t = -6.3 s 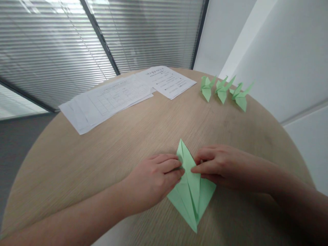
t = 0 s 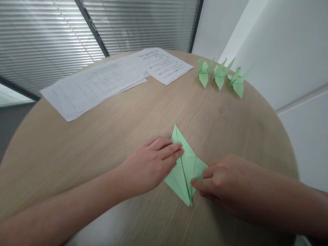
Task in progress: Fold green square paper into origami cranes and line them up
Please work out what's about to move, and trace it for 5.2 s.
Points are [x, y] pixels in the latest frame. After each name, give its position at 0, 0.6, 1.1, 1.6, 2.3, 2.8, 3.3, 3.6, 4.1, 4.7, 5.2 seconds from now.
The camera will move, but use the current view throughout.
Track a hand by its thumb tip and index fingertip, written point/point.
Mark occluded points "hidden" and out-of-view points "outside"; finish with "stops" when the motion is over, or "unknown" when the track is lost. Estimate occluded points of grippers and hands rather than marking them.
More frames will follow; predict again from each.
partly folded green paper: [186, 167] [186, 167] [186, 167] [180, 172] [183, 167] [182, 166] [185, 161] [185, 160] [186, 160] [188, 160] [189, 159]
left hand: [175, 164]/[183, 153] [182, 181]/[185, 154] [184, 192]/[184, 154] [163, 157]/[174, 143] [172, 167]/[174, 158] [174, 169]/[173, 161] [171, 170]/[178, 169] [173, 172]/[177, 172] [173, 175]/[182, 168] [178, 190]/[191, 171] [185, 193]/[194, 168]
right hand: [205, 183]/[200, 197] [206, 203]/[207, 213] [227, 245]/outside [184, 171]/[187, 167] [181, 168]/[190, 167] [181, 167]/[189, 170] [188, 157]/[194, 162] [187, 158]/[193, 162] [187, 157]/[193, 162] [187, 157]/[192, 161] [187, 158]/[195, 161]

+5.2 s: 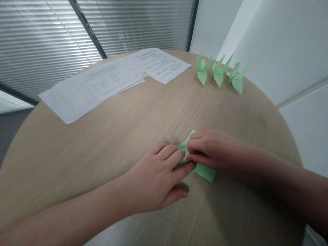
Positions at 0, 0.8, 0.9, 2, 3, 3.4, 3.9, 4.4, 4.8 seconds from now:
partly folded green paper: [190, 157] [189, 157] [189, 157] [188, 158] [191, 153] [181, 150] [175, 142] [164, 119] [165, 127]
left hand: [188, 192]/[196, 166] [184, 199]/[195, 172] [184, 198]/[194, 171] [172, 176]/[160, 178] [175, 161]/[174, 141] [173, 143]/[170, 120] [167, 136]/[160, 135] [157, 124]/[163, 126] [151, 123]/[151, 124]
right hand: [189, 156]/[197, 159] [189, 155]/[196, 158] [188, 155]/[195, 158] [188, 158]/[195, 158] [194, 140]/[191, 138] [188, 143]/[190, 138] [183, 139]/[191, 138] [176, 112]/[184, 114] [168, 126]/[168, 133]

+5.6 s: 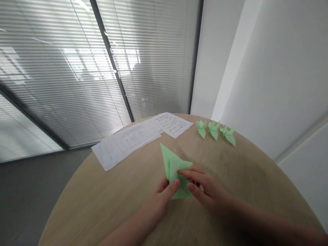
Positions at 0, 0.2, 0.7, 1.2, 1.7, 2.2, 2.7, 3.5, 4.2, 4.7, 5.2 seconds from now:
partly folded green paper: [176, 173] [176, 173] [180, 178] [181, 182] [180, 186] [181, 188] [176, 185] [171, 179] [187, 193] stops
left hand: [178, 178]/[182, 178] [175, 172]/[177, 176] [178, 176]/[178, 180] [181, 179]/[183, 181] [180, 176]/[182, 178] [184, 182]/[180, 179] [178, 174]/[178, 177] [175, 172]/[175, 177] [181, 194]/[188, 189] [183, 190]/[186, 188] [180, 189]/[186, 181]
right hand: [187, 187]/[177, 176] [189, 182]/[182, 175] [186, 175]/[192, 176] [186, 172]/[194, 173] [188, 176]/[184, 178] [184, 179]/[189, 181] [183, 182]/[188, 182] [179, 187]/[181, 192] [193, 185]/[189, 189] [199, 186]/[194, 191] unknown

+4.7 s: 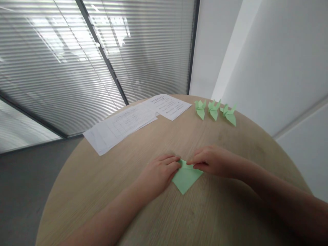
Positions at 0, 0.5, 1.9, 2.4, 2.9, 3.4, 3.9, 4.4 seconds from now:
left hand: [179, 170]/[183, 169] [177, 170]/[183, 162] [174, 170]/[177, 160] [174, 170]/[176, 158] [176, 171]/[180, 161] [175, 172]/[175, 158] [175, 172]/[174, 160] [172, 169]/[179, 166]

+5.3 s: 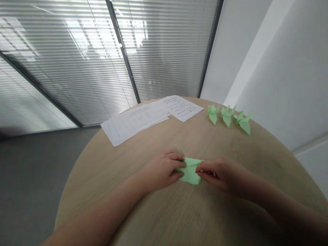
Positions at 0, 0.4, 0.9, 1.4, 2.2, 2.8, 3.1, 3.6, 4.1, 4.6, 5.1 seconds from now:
partly folded green paper: [189, 170] [189, 170] [193, 178] [193, 179] [196, 177] [197, 176] [198, 175] [194, 167] [192, 165] stops
left hand: [182, 175]/[188, 171] [183, 176]/[188, 171] [189, 182]/[193, 182] [185, 188]/[196, 190] [191, 193]/[201, 188] [197, 201]/[205, 186] [198, 205]/[206, 186] [188, 177]/[194, 174] [183, 167]/[187, 168] [189, 178]/[189, 166] [188, 174]/[188, 169]
right hand: [202, 175]/[205, 182] [202, 178]/[201, 181] [202, 179]/[202, 181] [198, 178]/[198, 181] [213, 175]/[214, 176] [213, 171]/[217, 175] [212, 167]/[212, 172] [207, 178]/[209, 182] [204, 173]/[197, 174] [203, 169]/[197, 172] [199, 168]/[196, 170]

